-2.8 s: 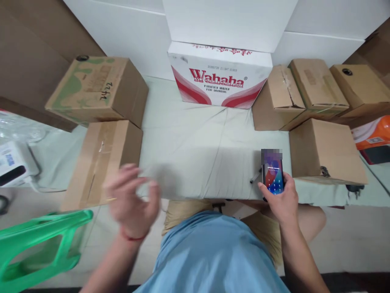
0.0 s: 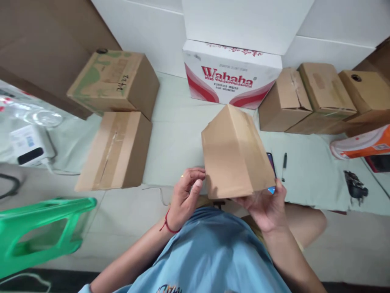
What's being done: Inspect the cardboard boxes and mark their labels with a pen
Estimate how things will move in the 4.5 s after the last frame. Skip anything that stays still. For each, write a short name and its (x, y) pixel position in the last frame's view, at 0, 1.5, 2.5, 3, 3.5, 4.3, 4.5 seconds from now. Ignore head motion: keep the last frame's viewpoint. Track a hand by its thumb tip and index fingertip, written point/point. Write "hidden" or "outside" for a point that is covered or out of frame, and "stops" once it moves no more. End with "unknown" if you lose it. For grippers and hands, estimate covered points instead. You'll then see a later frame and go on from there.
plain cardboard box with black corner mark: (236, 153) (224, 162) (234, 178) (276, 192) (211, 191) (222, 175) (234, 169)
left hand: (199, 180)/(206, 179) (173, 167)/(196, 169) (211, 192)/(203, 171) (216, 199)/(219, 169) (163, 189)/(185, 176) (183, 176)/(207, 167) (168, 165)/(202, 159)

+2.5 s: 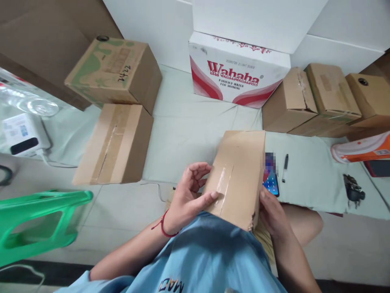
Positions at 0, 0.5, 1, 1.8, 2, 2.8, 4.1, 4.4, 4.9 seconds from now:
plain cardboard box with black corner mark: (236, 177) (281, 194) (216, 189) (227, 175) (239, 169) (233, 154) (239, 145) stops
pen with black cap: (285, 167) (285, 167) (285, 167) (285, 167) (285, 167) (288, 166) (248, 177) (247, 178) (243, 178)
left hand: (215, 191)/(207, 169) (220, 199)/(225, 168) (167, 186)/(189, 173) (188, 173)/(211, 165) (174, 162)/(206, 157) (218, 190)/(206, 152) (229, 184)/(220, 151) stops

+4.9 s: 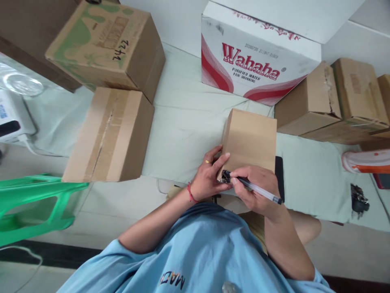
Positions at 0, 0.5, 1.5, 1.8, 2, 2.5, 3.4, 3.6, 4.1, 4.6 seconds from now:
black smartphone: (280, 174) (280, 174) (280, 174) (280, 174) (280, 174) (280, 174) (275, 175) (277, 181) (238, 200) (258, 203)
plain cardboard box with black corner mark: (250, 146) (250, 147) (250, 149) (250, 149) (250, 149) (249, 151) (254, 153) (255, 154) (254, 153) (251, 152)
pen with black cap: (256, 189) (256, 192) (256, 193) (255, 194) (258, 194) (285, 189) (310, 184) stops
left hand: (234, 185)/(228, 155) (234, 185)/(228, 155) (234, 186)/(228, 154) (235, 185)/(228, 155) (234, 185)/(228, 155) (234, 186)/(228, 153) (232, 182)/(227, 152) (233, 182)/(227, 152) (228, 173)/(225, 150) unknown
right hand: (234, 178)/(231, 179) (233, 182)/(231, 182) (232, 186)/(230, 189) (233, 186)/(231, 190) (236, 186)/(234, 191) unknown

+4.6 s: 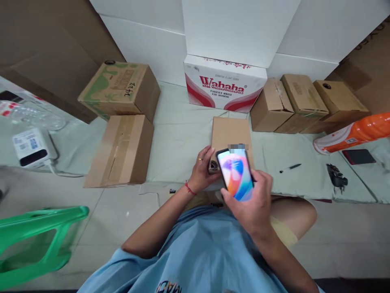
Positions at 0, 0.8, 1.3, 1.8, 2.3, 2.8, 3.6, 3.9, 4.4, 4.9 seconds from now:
black smartphone: (236, 174) (264, 165) stops
plain cardboard box with black corner mark: (230, 145) (226, 146) (162, 125) (153, 122) (151, 116) (145, 110) stops
small cardboard box with loose taped flaps: (271, 106) (271, 106) (271, 106) (271, 106) (271, 106) (271, 106) (269, 106) (271, 113) (220, 141) (216, 150)
right hand: (226, 186)/(249, 170) (243, 162)/(246, 152) (166, 138)/(180, 126) (287, 115)/(292, 101) (275, 119)/(279, 105) (277, 118)/(279, 107) (282, 111)/(282, 109) (294, 107)/(291, 108) (244, 158)/(238, 156) (228, 176)/(235, 158)

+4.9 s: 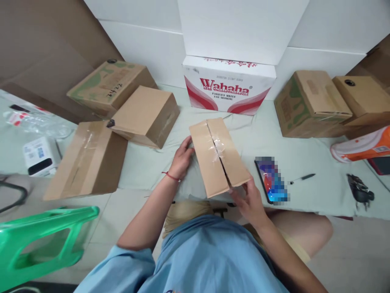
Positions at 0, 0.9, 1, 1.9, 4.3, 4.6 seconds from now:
small cardboard box with loose taped flaps: (218, 158) (258, 169) (258, 171) (229, 169) (194, 168) (242, 168)
left hand: (194, 147)/(195, 138) (207, 216)/(216, 186) (202, 199)/(209, 172) (185, 170)/(192, 174) unknown
right hand: (230, 189)/(239, 168) (292, 183)/(280, 173) (293, 184)/(283, 177) (258, 196)/(272, 177) (238, 209)/(232, 188) (232, 217)/(226, 216)

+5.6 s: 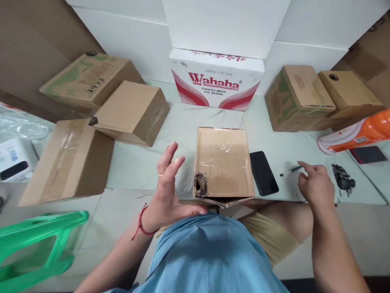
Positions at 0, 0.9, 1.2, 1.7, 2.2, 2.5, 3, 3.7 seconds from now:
small cardboard box with loose taped flaps: (224, 164) (236, 156) (229, 154) (230, 152) (231, 152) (231, 153) (230, 153) (192, 146)
pen with black cap: (292, 170) (315, 164) (254, 155) (255, 160) (255, 162) (250, 157) (253, 163) (300, 182)
left hand: (207, 213)/(184, 158) (233, 198)/(221, 149) (229, 197)/(218, 150) (230, 198)/(219, 149) (230, 198)/(219, 149) (231, 198)/(219, 149) (230, 199)/(219, 149) (187, 179)/(170, 134)
right hand: (299, 173)/(297, 164) (293, 164)/(299, 158) (230, 168)/(230, 170) (236, 172)/(236, 177) (235, 178)/(235, 182) (230, 172)/(229, 172) (234, 174)/(234, 178) (290, 179)/(299, 192)

